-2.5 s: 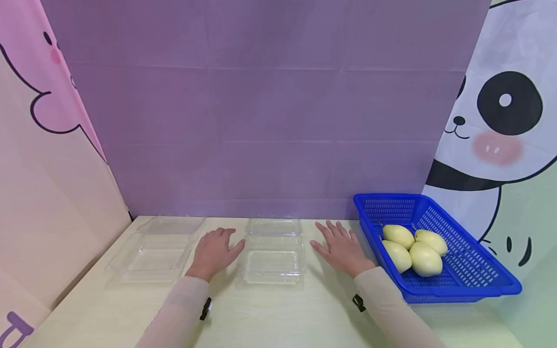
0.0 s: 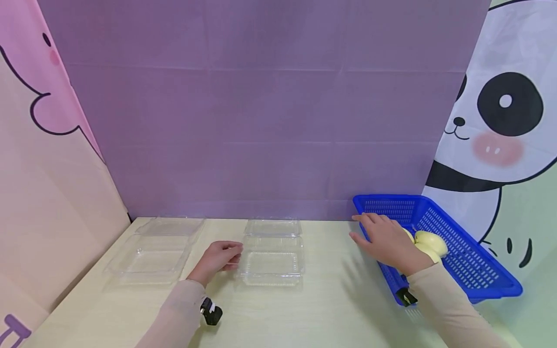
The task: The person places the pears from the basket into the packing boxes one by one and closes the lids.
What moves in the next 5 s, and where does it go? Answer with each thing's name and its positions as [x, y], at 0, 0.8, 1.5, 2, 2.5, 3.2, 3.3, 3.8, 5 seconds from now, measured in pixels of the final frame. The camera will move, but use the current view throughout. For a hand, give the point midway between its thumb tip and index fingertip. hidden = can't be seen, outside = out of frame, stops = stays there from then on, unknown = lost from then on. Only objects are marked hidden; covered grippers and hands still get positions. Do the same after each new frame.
right hand: [342, 225] [360, 225] [374, 243] [374, 253] [375, 255] [374, 250] [374, 250] [373, 248] [375, 244]

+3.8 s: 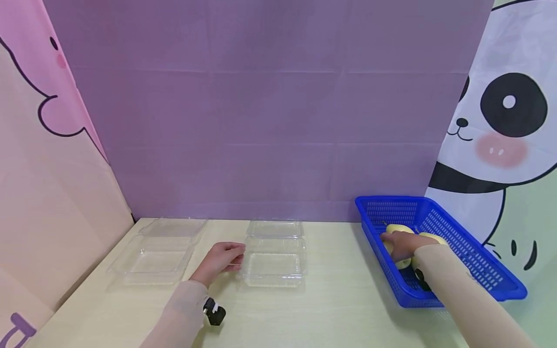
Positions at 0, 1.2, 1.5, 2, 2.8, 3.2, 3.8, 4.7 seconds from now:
pale yellow pear: [399, 255] [400, 249] [401, 246] [401, 241] [392, 235] [383, 233] [368, 233] [345, 234]
right hand: [375, 249] [377, 246] [380, 242] [380, 237] [369, 231] [361, 231] [347, 231] [326, 235]

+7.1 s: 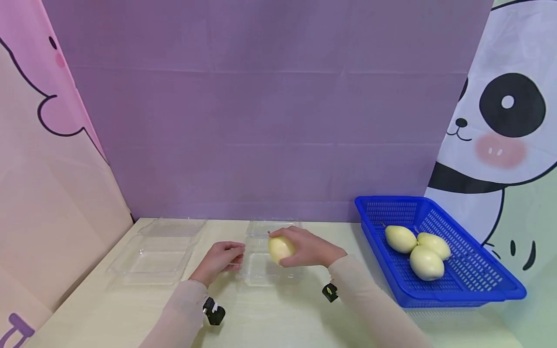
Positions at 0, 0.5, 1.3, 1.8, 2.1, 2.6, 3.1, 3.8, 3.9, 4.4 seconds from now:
pale yellow pear: [282, 249] [270, 254] [261, 257] stops
right hand: [267, 248] [256, 251] [247, 254] [243, 255] [242, 255] [244, 252] [246, 251] [254, 247] [255, 247] [266, 242]

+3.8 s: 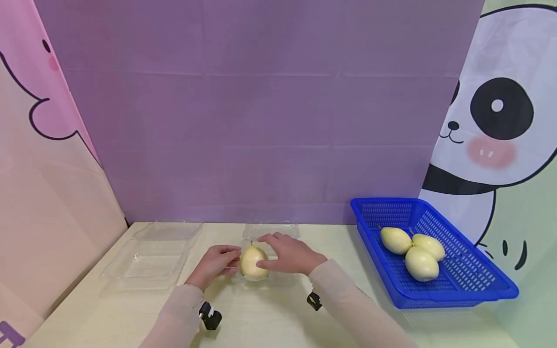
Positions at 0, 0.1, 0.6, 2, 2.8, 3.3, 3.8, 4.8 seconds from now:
right hand: [251, 250] [252, 250] [263, 244] [314, 226] [348, 224] [366, 229] [380, 239] [400, 257]

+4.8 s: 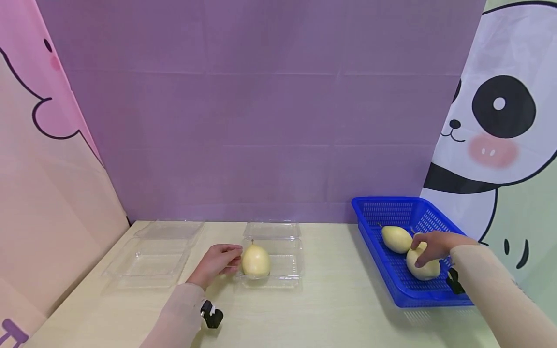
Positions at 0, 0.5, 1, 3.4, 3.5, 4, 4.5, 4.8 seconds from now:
pale yellow pear: [423, 263] [422, 263] [420, 264] [431, 261] [431, 260] [427, 255] [424, 250] [421, 246]
right hand: [401, 256] [399, 254] [396, 255] [406, 253] [406, 252] [402, 246] [398, 242] [395, 239]

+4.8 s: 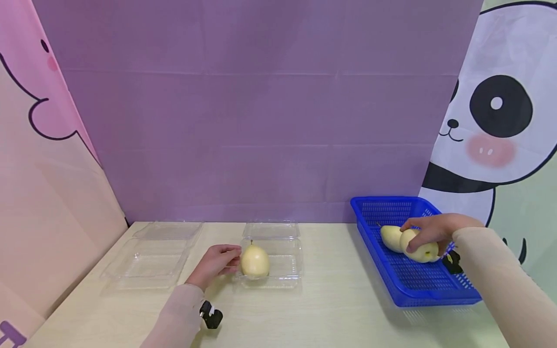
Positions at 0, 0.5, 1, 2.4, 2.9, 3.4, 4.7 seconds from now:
pale yellow pear: [419, 246] [410, 242] [398, 239] [362, 237] [352, 237] [340, 237] [311, 242]
right hand: [394, 239] [384, 237] [373, 235] [339, 235] [330, 235] [320, 235] [293, 240]

